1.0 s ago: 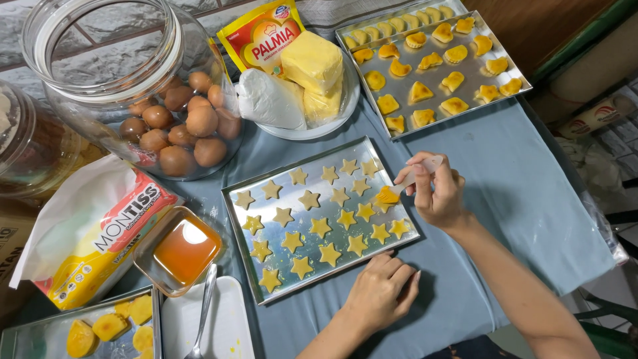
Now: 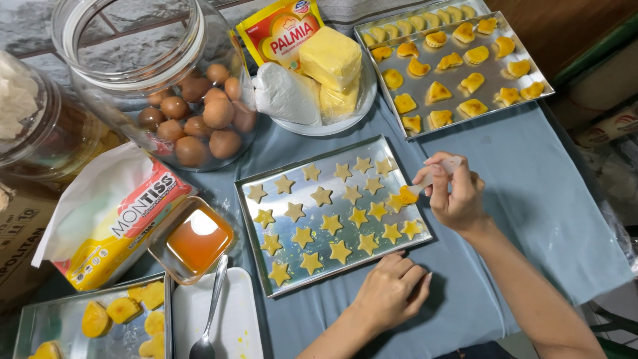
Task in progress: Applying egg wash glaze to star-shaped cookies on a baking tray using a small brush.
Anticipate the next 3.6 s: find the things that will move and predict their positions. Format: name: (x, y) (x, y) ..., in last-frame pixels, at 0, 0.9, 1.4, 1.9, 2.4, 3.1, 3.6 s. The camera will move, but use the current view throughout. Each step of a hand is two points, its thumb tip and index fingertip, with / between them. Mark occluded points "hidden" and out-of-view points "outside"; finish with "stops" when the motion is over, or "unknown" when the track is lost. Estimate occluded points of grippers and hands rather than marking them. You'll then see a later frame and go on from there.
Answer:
small pastry brush with clear handle: (427, 182) (276, 216) (240, 239) (242, 241) (263, 217) (326, 174) (326, 172)
right hand: (437, 170)/(434, 168) (300, 211)/(298, 209) (248, 252)/(245, 245) (263, 256)/(257, 245) (283, 218)/(278, 215) (338, 144)/(338, 146) (340, 143)/(340, 144)

